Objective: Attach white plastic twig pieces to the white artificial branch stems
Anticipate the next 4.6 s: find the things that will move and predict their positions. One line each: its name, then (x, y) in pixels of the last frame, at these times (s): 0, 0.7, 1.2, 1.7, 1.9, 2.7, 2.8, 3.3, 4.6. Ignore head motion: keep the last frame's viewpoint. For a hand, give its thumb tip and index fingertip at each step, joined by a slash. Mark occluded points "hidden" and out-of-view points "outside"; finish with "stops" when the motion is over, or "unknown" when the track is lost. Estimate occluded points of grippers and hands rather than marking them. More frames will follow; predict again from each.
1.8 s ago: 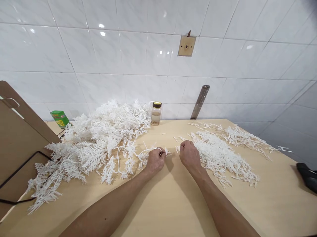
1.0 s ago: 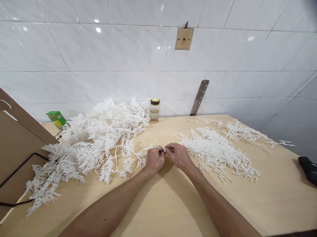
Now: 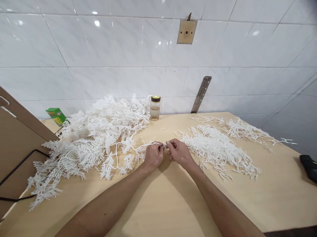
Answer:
left hand: (162, 147)/(164, 153) (163, 147)/(165, 153) (164, 148)/(166, 154) (164, 146)/(162, 154) (163, 148)/(161, 154) (170, 151)/(170, 154) (169, 149)/(169, 153) (168, 148)/(168, 152) (170, 155)/(171, 159)
right hand: (167, 143)/(167, 147) (170, 144)/(169, 149) (170, 145)/(170, 148) (169, 144)/(169, 148) (169, 145)/(168, 149) (180, 140)/(178, 141) (183, 139)/(181, 138) (170, 147)/(168, 148) (166, 148)/(163, 151)

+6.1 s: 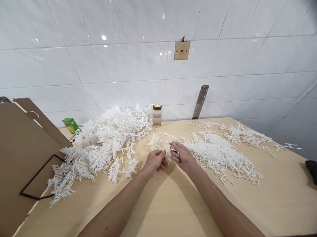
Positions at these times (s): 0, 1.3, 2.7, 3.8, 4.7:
white artificial branch stem with leafy sprigs: (164, 144) (156, 149) (158, 149) stops
left hand: (167, 150)/(166, 157) (152, 145)/(153, 153) (159, 158)/(161, 157) (159, 159)/(160, 162) (160, 160)/(161, 162)
right hand: (172, 143)/(173, 145) (175, 148)/(172, 148) (160, 156)/(164, 158) (163, 154)/(165, 160) (166, 158)/(167, 162)

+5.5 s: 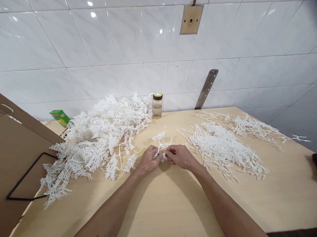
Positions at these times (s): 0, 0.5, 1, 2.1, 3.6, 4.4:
right hand: (167, 153)/(166, 157) (164, 150)/(166, 154) (165, 154)/(166, 157) (183, 140)/(183, 141) (168, 148)/(167, 151) (162, 153)/(162, 156)

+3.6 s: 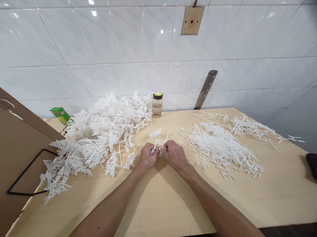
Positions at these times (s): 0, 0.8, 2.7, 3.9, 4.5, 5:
right hand: (167, 146)/(166, 149) (161, 151)/(162, 154) (204, 131)/(209, 125) (162, 154)/(163, 158) (158, 150)/(161, 153) (159, 150)/(161, 152)

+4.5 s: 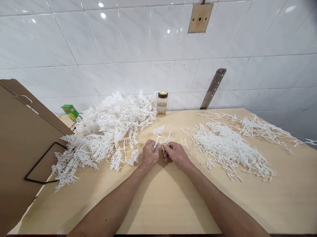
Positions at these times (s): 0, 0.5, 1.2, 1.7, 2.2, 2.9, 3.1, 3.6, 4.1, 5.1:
left hand: (159, 145)/(157, 150) (158, 145)/(156, 150) (159, 141)/(156, 148) (158, 142)/(156, 148) (157, 142)/(155, 148) (157, 143)/(156, 148) (157, 143)/(157, 147) (159, 144)/(157, 150) (157, 144)/(156, 148) (157, 137)/(156, 142)
right hand: (162, 148)/(165, 150) (163, 148)/(165, 150) (165, 146)/(164, 146) (160, 147)/(162, 151) (160, 148)/(163, 153) (162, 148)/(161, 150) (163, 147)/(162, 148) (162, 151)/(164, 153) (163, 151)/(165, 152) (216, 131)/(215, 128)

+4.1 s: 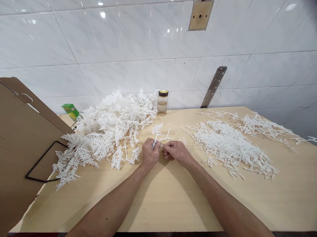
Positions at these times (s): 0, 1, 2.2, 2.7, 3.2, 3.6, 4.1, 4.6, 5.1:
white artificial branch stem with leafy sprigs: (159, 136) (158, 136) (161, 139) (161, 141) (162, 142) (162, 141) (161, 139) stops
left hand: (157, 142)/(157, 146) (158, 135)/(157, 140) (161, 136)/(161, 141) (167, 150)/(167, 146) (170, 150)/(170, 146) (169, 147)/(168, 150) (169, 145)/(166, 148) (166, 145)/(164, 148) (165, 144)/(163, 149)
right hand: (164, 149)/(165, 150) (216, 128)/(216, 126) (169, 140)/(170, 145) (173, 137)/(173, 139) (169, 140)/(170, 141) (170, 139)/(170, 141) (169, 141)/(169, 140) (168, 145)/(167, 144) (168, 145)/(167, 146)

